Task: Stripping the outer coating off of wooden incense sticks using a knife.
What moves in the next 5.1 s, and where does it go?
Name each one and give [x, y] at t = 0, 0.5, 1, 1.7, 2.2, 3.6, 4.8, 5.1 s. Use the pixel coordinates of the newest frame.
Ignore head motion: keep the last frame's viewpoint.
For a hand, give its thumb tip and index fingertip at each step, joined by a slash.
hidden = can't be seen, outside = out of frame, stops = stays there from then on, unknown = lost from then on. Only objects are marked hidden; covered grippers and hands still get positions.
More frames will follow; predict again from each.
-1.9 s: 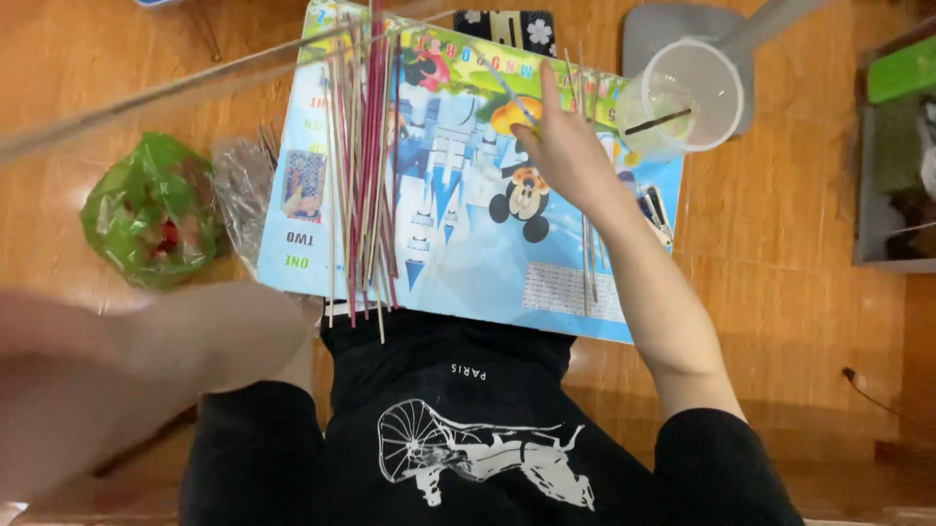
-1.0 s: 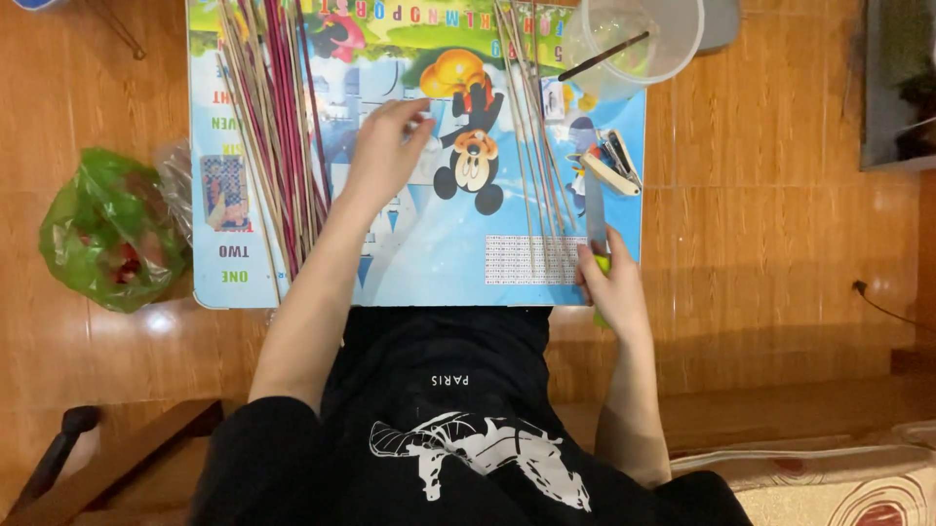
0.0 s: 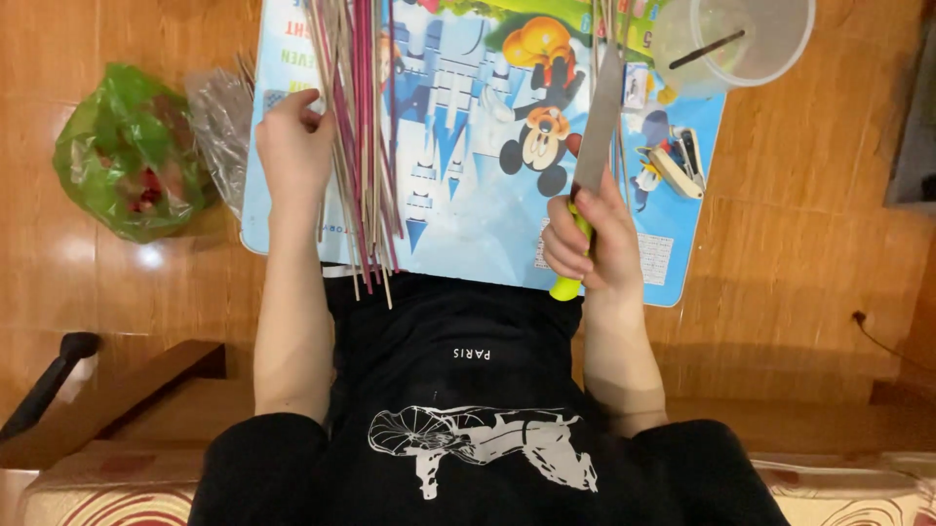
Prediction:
knife with lime-green handle: [592, 164] [622, 173] [624, 152] [735, 94] [730, 61] [794, 42] [762, 3] [745, 15]
tan wooden stick: [325, 110] [330, 115] [438, 138] [614, 151] [687, 55] [681, 83] [675, 66] [644, 87]
left hand: [327, 113]/[314, 92] [318, 110]/[320, 92] [426, 150]/[439, 137] [531, 209]/[541, 182] [669, 93]/[690, 44] [677, 108]/[667, 81] [668, 83]/[673, 75] [660, 77]/[660, 68]
right hand: [588, 196]/[574, 138] [618, 215]/[608, 148] [607, 197]/[605, 126] [646, 112]/[740, 20] [641, 114]/outside [768, 101]/[712, 41] [789, 81]/[814, 112] [783, 64]/[793, 76]

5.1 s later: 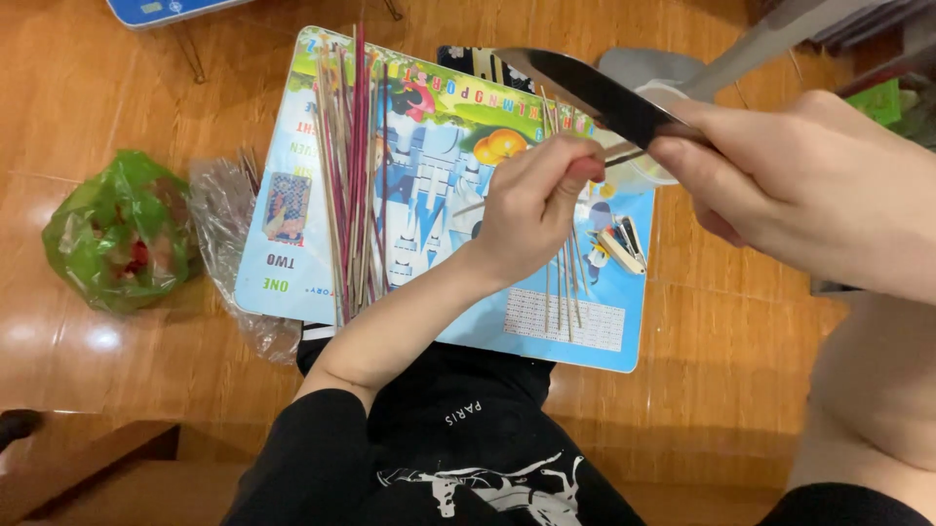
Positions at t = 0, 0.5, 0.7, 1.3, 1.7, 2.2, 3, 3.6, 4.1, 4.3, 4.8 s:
knife with lime-green handle: [635, 117] [631, 89] [631, 84] [696, 44] [629, 51] [575, 112] [522, 102] [536, 15] [546, 116] [549, 152] [546, 239]
tan wooden stick: [582, 161] [557, 154] [554, 155] [579, 137] [563, 142] [568, 139] [529, 99] [471, 170] [390, 182] [392, 197] [503, 212]
left hand: [591, 153]/[591, 149] [522, 200]/[520, 147] [489, 222]/[487, 187] [479, 210]/[490, 190] [483, 210]/[494, 189] [490, 215]/[500, 193] [558, 165]/[554, 130] [470, 278]/[469, 254] [359, 278]/[338, 266] [326, 171]/[336, 166] [481, 134]/[483, 138]
right hand: [660, 142]/[670, 152] [655, 124]/[671, 146] [653, 115]/[671, 140] [694, 89]/[683, 94] [690, 73]/[660, 30] [577, 198]/[595, 17] [553, 147]/[603, 32] [547, 32]/[556, 16] unknown

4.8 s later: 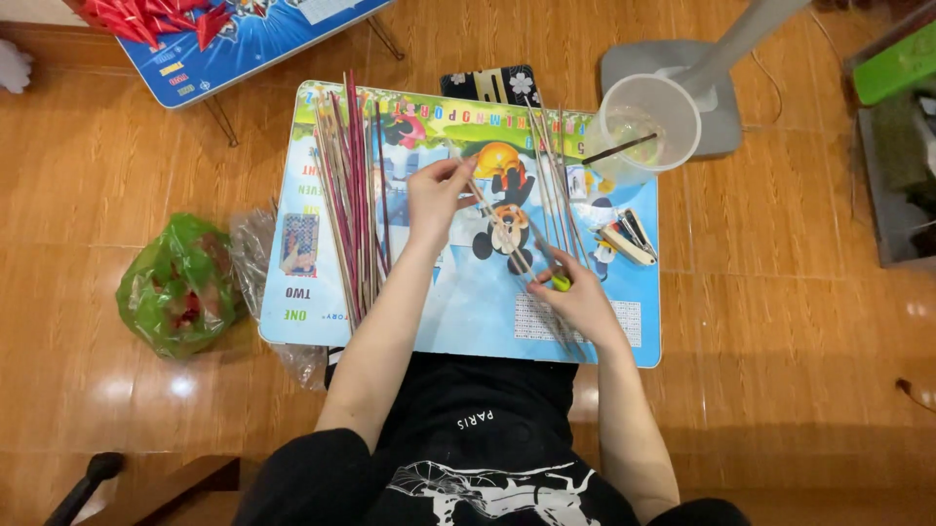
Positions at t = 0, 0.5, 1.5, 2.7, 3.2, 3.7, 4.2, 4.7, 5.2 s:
knife with lime-green handle: [546, 253] [588, 244] [520, 249] [600, 116] [646, 113] [552, 155] [542, 153] stops
tan wooden stick: [500, 231] [538, 210] hidden hidden hidden hidden hidden hidden hidden
magenta incense stick: hidden hidden [366, 183] [512, 187] [492, 190] [506, 197] stops
left hand: [468, 161]/[472, 164] [526, 166]/[516, 162] [402, 207]/[384, 202] [476, 242]/[462, 210] [493, 203]/[490, 185] [512, 208]/[504, 191] stops
right hand: [531, 286]/[542, 245] [571, 261]/[606, 218] [521, 279]/[543, 234] [529, 155]/[579, 84] [589, 159]/[624, 90] [574, 164]/[559, 200] [565, 168]/[585, 223] stops

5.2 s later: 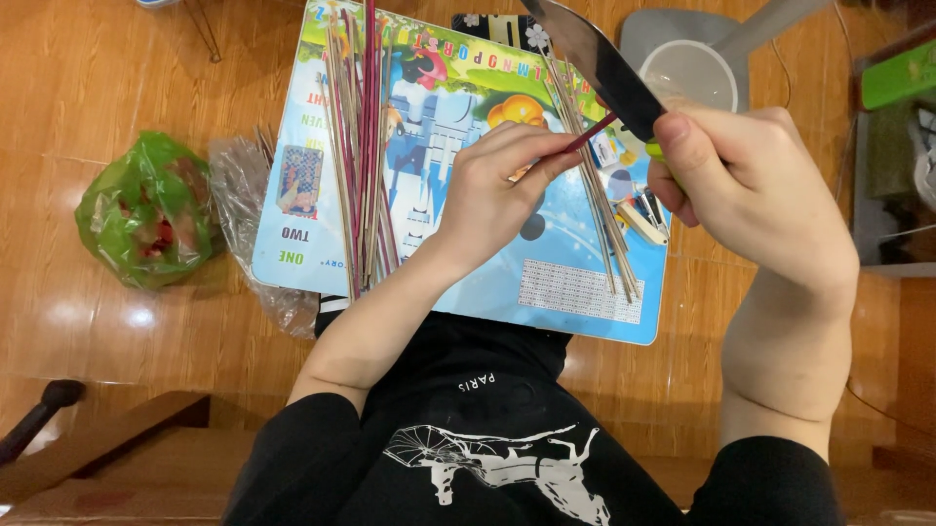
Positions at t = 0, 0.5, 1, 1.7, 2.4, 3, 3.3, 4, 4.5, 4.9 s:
knife with lime-green handle: [632, 99] [634, 100] [631, 97] [636, 92] [617, 83] [627, 73] [606, 61] [605, 64] [605, 77] [606, 78]
magenta incense stick: [573, 145] [577, 148] [577, 148] [574, 143] [570, 135] [560, 135] [554, 135] [563, 139] stops
left hand: [574, 161]/[574, 139] [577, 167]/[578, 143] [578, 167]/[577, 144] [534, 146]/[526, 192] [533, 145]/[533, 192] [515, 179]/[529, 146] [518, 180]/[531, 162] [520, 188]/[538, 159] [516, 182]/[533, 154] [515, 184]/[534, 148]
right hand: [661, 117]/[665, 180] [662, 118]/[667, 184] [663, 115]/[676, 173] [667, 109]/[683, 147] [649, 108]/[660, 122] [661, 95]/[665, 113] [637, 80]/[662, 101] [645, 78]/[675, 109] [647, 98]/[673, 129] [647, 102]/[672, 123]

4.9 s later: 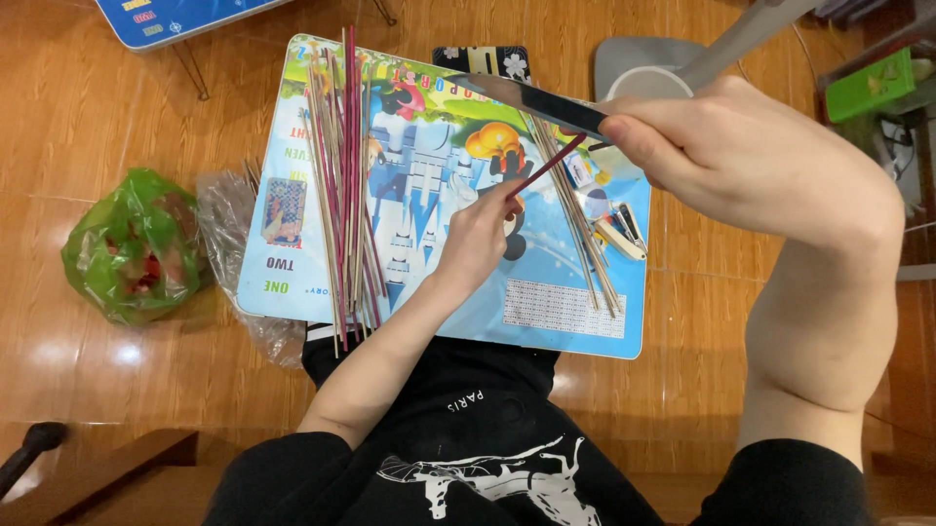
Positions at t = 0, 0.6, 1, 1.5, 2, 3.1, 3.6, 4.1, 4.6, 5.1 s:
knife with lime-green handle: [576, 114] [577, 107] [592, 59] [608, 75] [623, 72] [633, 69] [578, 65] [620, 63] [607, 50] [661, 44]
magenta incense stick: [541, 171] [541, 166] [545, 133] [550, 139] [559, 136] [562, 132] [538, 126] [558, 129] [545, 127] [564, 115]
left hand: [501, 211]/[518, 178] [506, 207]/[523, 173] [502, 186]/[511, 158] [502, 187]/[509, 167] [509, 189]/[515, 171] [501, 187]/[505, 162] [503, 193]/[510, 168] [508, 189]/[513, 170] [497, 194]/[500, 157] [474, 188]/[486, 165]
right hand: [613, 134]/[639, 152] [608, 120]/[614, 130] [619, 84]/[638, 101] [607, 116]/[604, 12] [610, 152]/[616, 29] [654, 124]/[615, 30] [638, 130]/[604, 40] [641, 114]/[612, 29] [632, 92]/[593, 18] [662, 94]/[624, 11]

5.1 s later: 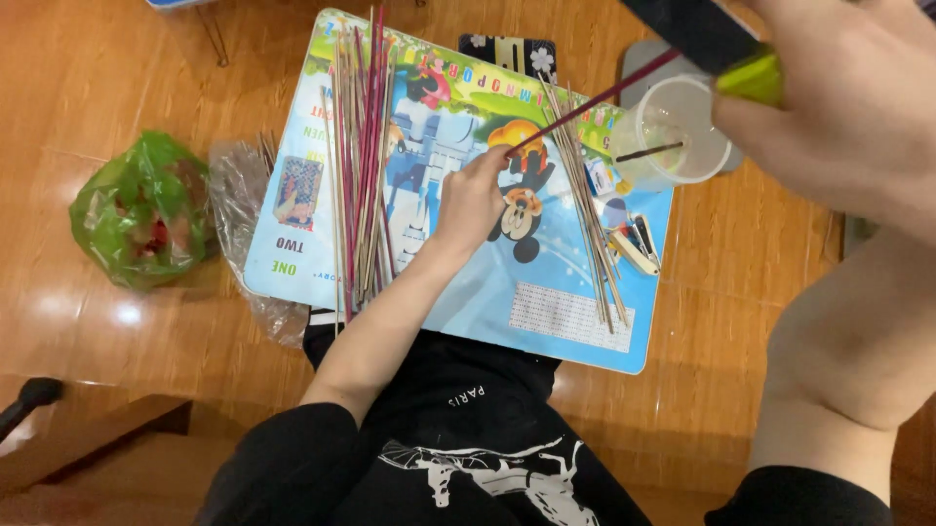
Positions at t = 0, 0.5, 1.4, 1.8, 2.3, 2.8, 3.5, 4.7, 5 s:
knife with lime-green handle: [709, 35] [675, 25] [632, 20] [647, 37] [682, 25] [657, 42] [573, 151] [638, 282] [592, 278]
magenta incense stick: [588, 105] [570, 103] [553, 95] [563, 112] [576, 97] [566, 92] [534, 90] [574, 179] [574, 179]
left hand: [489, 174]/[503, 151] [490, 180]/[502, 158] [497, 174]/[502, 153] [488, 183]/[498, 163] [485, 178]/[498, 157] [506, 177]/[513, 149] [557, 103]/[529, 65] [531, 116]/[511, 100] [479, 230]/[480, 215]
right hand: [704, 89]/outside [713, 72]/outside [683, 81]/[658, 3] [674, 90]/outside [697, 74]/[682, 8] [654, 91]/[652, 54] [577, 158]/[584, 92] [626, 301]/[645, 278] [583, 287]/[603, 261]

